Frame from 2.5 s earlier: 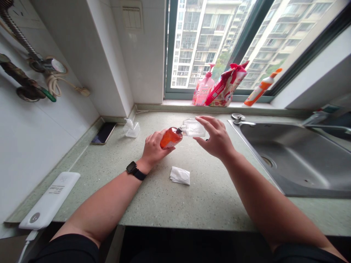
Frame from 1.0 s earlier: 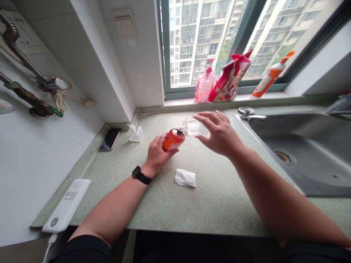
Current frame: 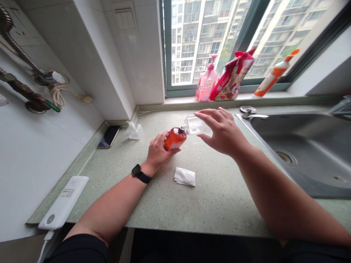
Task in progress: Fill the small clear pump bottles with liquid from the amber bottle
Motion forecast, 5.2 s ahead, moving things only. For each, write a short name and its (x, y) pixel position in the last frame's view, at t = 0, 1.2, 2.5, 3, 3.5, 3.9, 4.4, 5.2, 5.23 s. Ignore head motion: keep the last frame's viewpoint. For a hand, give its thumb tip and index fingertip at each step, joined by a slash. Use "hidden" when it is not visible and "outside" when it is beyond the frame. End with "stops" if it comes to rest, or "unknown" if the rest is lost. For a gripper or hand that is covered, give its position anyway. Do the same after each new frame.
right hand: (199, 133)/(192, 114) (200, 132)/(191, 114) (199, 132)/(190, 115) (199, 132)/(189, 114) (200, 132)/(189, 114) (200, 132)/(188, 114) (200, 132)/(188, 114) (198, 131)/(184, 113) (198, 131)/(184, 113)

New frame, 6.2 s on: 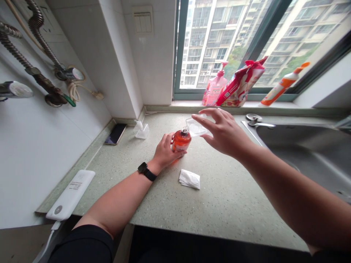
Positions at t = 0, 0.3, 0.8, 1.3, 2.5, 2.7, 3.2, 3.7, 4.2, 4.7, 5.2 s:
small clear square bottle: (197, 126) (198, 127) (197, 126) (197, 126) (193, 124) (192, 124) (191, 124) (189, 124) (188, 124) (186, 125) (184, 126)
right hand: (202, 132)/(190, 116) (203, 132)/(191, 117) (203, 132)/(189, 117) (203, 131)/(187, 117) (202, 128)/(183, 118) (202, 128)/(183, 118) (199, 127)/(180, 119) (198, 125)/(181, 119) (196, 124)/(180, 120) (194, 123)/(179, 120) (192, 123)/(178, 119)

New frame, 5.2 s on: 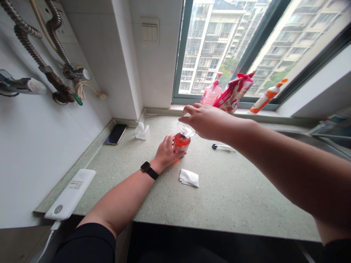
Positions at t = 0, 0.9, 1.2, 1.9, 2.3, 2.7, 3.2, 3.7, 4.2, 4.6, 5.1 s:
amber bottle: (182, 144) (182, 144) (182, 143) (181, 144) (180, 144) (175, 140) (173, 136) stops
small clear square bottle: (186, 128) (185, 129) (185, 129) (195, 129) (201, 130) (200, 146) (199, 149) (192, 154) stops
white pump head with tube: (228, 148) (228, 148) (228, 148) (228, 148) (228, 148) (228, 148) (228, 148) (228, 148) (228, 148) (231, 147) (224, 138)
left hand: (186, 153)/(177, 137) (186, 153)/(177, 137) (185, 153)/(177, 137) (185, 153)/(177, 136) (185, 153)/(177, 136) (179, 148)/(171, 133) (189, 158)/(187, 143) (192, 162)/(186, 146) (188, 161)/(184, 146) stops
right hand: (194, 125)/(180, 122) (189, 126)/(179, 124) (189, 125)/(180, 124) (199, 135)/(188, 120) (201, 137)/(197, 120) (200, 150)/(201, 139) (199, 157)/(199, 146) (193, 166)/(193, 150) (226, 140)/(224, 139) (228, 152)/(227, 147) (223, 143)/(224, 140)

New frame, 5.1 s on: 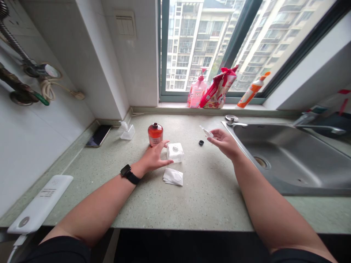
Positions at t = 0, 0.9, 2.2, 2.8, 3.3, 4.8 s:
white pump head with tube: (208, 134) (200, 145) (182, 146) stops
left hand: (172, 162)/(169, 143) (177, 164)/(174, 145) stops
right hand: (206, 139)/(209, 135) (196, 151)/(197, 146) (181, 152)/(175, 149) (182, 152)/(174, 150) (182, 153)/(173, 150) (177, 152)/(180, 151)

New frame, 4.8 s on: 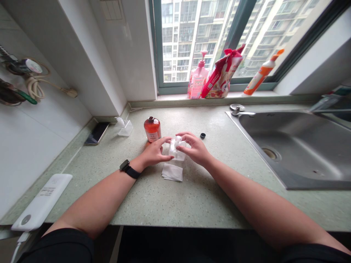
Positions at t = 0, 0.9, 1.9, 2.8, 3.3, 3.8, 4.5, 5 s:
amber bottle: (152, 129) (152, 129) (152, 129) (164, 138) stops
small clear square bottle: (177, 150) (109, 129) (116, 139) stops
white pump head with tube: (178, 141) (107, 114) (110, 125) (112, 128) stops
small black cap: (203, 136) (203, 136) (203, 136) (194, 132) (163, 122) (163, 125) (163, 124) (165, 124)
left hand: (175, 159)/(173, 140) (115, 130)/(100, 121) (125, 125)/(113, 124) (168, 147)/(162, 132) (167, 147)/(164, 133) (166, 146)/(165, 134) (165, 145)/(161, 127) (165, 145)/(165, 130)
right hand: (175, 147)/(179, 146) (202, 134)/(204, 127) (202, 139)/(200, 136) (192, 134)/(191, 132) (162, 124)/(166, 121) (164, 126)/(163, 126) (174, 112)/(170, 113) (161, 126)/(165, 124)

